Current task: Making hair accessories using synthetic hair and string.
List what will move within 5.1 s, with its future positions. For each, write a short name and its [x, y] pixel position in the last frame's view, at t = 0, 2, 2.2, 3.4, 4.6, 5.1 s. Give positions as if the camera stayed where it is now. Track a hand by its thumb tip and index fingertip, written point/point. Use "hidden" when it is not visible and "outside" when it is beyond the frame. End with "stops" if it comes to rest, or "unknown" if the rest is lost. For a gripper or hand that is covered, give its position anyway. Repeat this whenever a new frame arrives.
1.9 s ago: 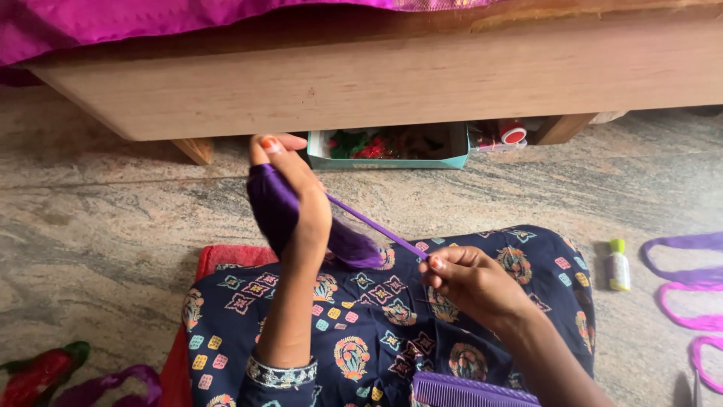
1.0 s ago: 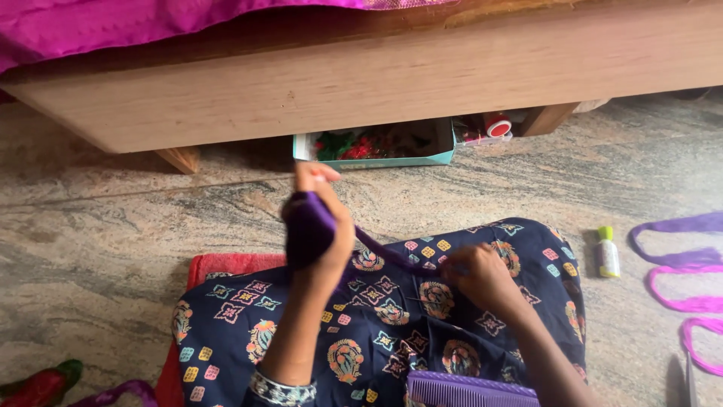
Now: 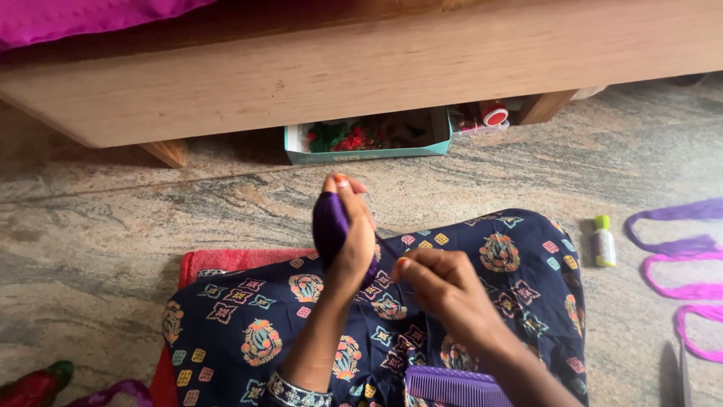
thick dark purple hair bundle: [332, 230] hidden hidden [174, 370] [285, 351] [300, 339]
thin purple hair strand: [386, 250] [628, 188] [609, 183] hidden [573, 199] [573, 199]
right hand: [403, 263]/[393, 281] [584, 205]/[585, 204] [570, 189]/[581, 186] [273, 363]/[298, 371] [316, 375]/[308, 365] [323, 315]/[318, 292]

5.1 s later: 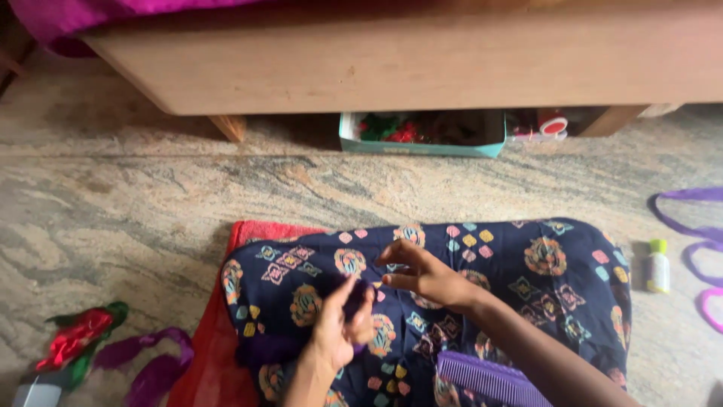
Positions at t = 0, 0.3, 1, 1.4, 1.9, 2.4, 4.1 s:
thick dark purple hair bundle: [355, 303] [362, 279] [368, 282] [377, 316] [371, 288] [345, 297] outside
left hand: [352, 278]/[373, 298] [348, 259]/[372, 274] [357, 266]/[378, 291] [382, 300]/[373, 317] [366, 260]/[375, 277] [332, 261]/[343, 273] outside
right hand: [384, 281]/[379, 259] [375, 281]/[378, 261] [395, 289]/[386, 289] [399, 334]/[392, 332] [388, 293]/[383, 275] [413, 289]/[412, 283] [457, 250]/[467, 257]

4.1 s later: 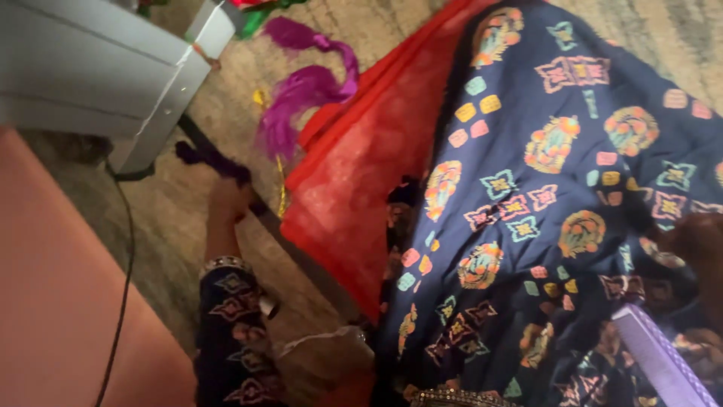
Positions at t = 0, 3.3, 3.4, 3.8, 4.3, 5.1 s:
right hand: [670, 245]/[667, 259] outside outside outside outside outside

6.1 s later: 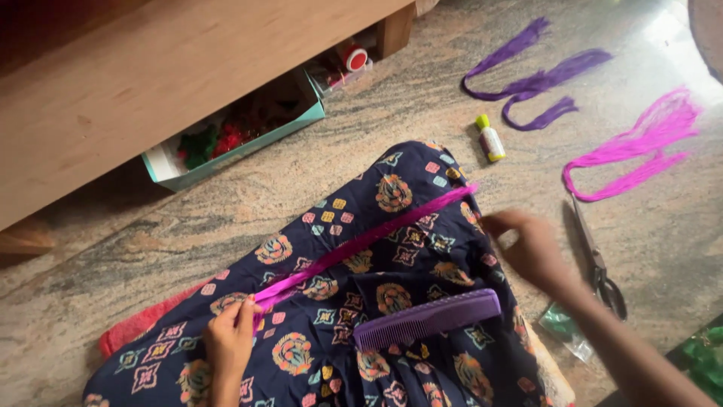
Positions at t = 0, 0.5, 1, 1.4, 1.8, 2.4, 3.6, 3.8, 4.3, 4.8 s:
bright pink hair strand: [356, 244] [360, 243] [367, 227] [362, 235] [367, 229] [370, 225] [368, 234] [369, 232] [366, 234] [358, 239]
purple plastic comb: [427, 319] [429, 224] [481, 141] [491, 111] [354, 243] [430, 165] [474, 144] [464, 157] [443, 163] [403, 219]
left hand: [250, 298]/[256, 307] [264, 294]/[263, 296] [269, 293]/[268, 285] [268, 295]/[268, 286] [271, 294]/[271, 287] [279, 291]/[280, 283] [280, 317]/[287, 305] stops
right hand: [488, 239]/[481, 228] [443, 257]/[440, 233] [495, 156]/[496, 147] [509, 127]/[499, 123] [392, 249]/[372, 231] [455, 184]/[446, 164] [475, 177]/[471, 142] [473, 180]/[458, 148] [460, 195]/[452, 160] [430, 232]/[422, 220]

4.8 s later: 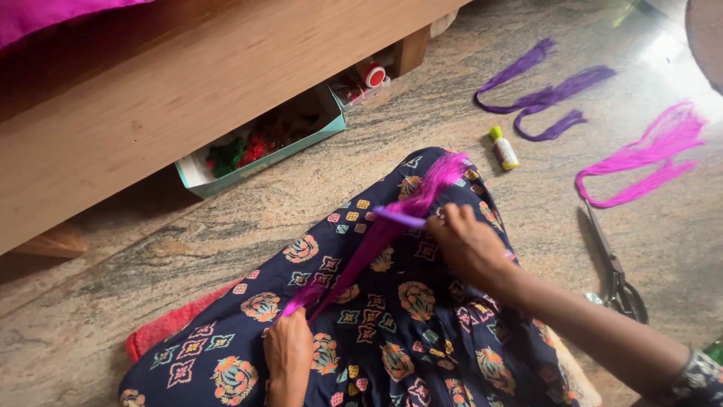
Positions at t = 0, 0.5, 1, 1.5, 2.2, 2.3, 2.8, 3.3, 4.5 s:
bright pink hair strand: [371, 245] [375, 245] [377, 243] [376, 240] [364, 255] [356, 246] [307, 268] [305, 268] [368, 242]
purple plastic comb: [418, 223] [452, 185] [475, 155] [492, 154] [472, 218] [448, 286] [432, 324] [432, 324] [393, 265]
left hand: [297, 318]/[300, 312] [298, 317]/[301, 318] [299, 316]/[300, 317] [297, 316]/[298, 319] [269, 295]/[271, 286] [254, 283]/[255, 273] [221, 255]/[224, 241] [154, 323]/[156, 310] [282, 310]/[279, 297]
right hand: [443, 237]/[435, 226] [473, 201]/[475, 197] [484, 182]/[490, 184] [493, 179]/[495, 179] [485, 224]/[475, 226] [457, 275]/[448, 272] [324, 272]/[320, 269] [425, 206]/[419, 210] [402, 275]/[407, 259]

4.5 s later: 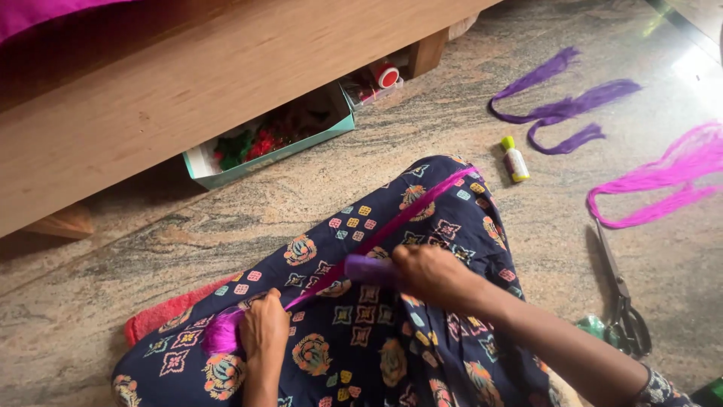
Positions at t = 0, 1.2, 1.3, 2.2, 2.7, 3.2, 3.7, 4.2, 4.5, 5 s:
bright pink hair strand: [367, 245] [372, 243] [369, 240] [351, 255] [253, 301] [256, 334] [274, 329] [264, 352] [267, 341] [285, 328]
purple plastic comb: [390, 272] [488, 180] [492, 171] [435, 329] stops
left hand: [277, 307]/[276, 294] [274, 301]/[276, 302] [274, 301]/[276, 302] [244, 289]/[249, 282] [112, 343]/[117, 329] outside [219, 307]/[205, 297] [366, 253]/[351, 249] [368, 265]/[362, 258] [362, 247]/[362, 242]
right hand: [398, 282]/[405, 267] [496, 204]/[498, 197] [497, 203]/[499, 196] [395, 285]/[389, 277] [357, 257]/[351, 257] [365, 245]/[360, 246] [351, 256]/[347, 254] [368, 257]/[357, 258] [373, 258]/[368, 258] [491, 213]/[487, 204]

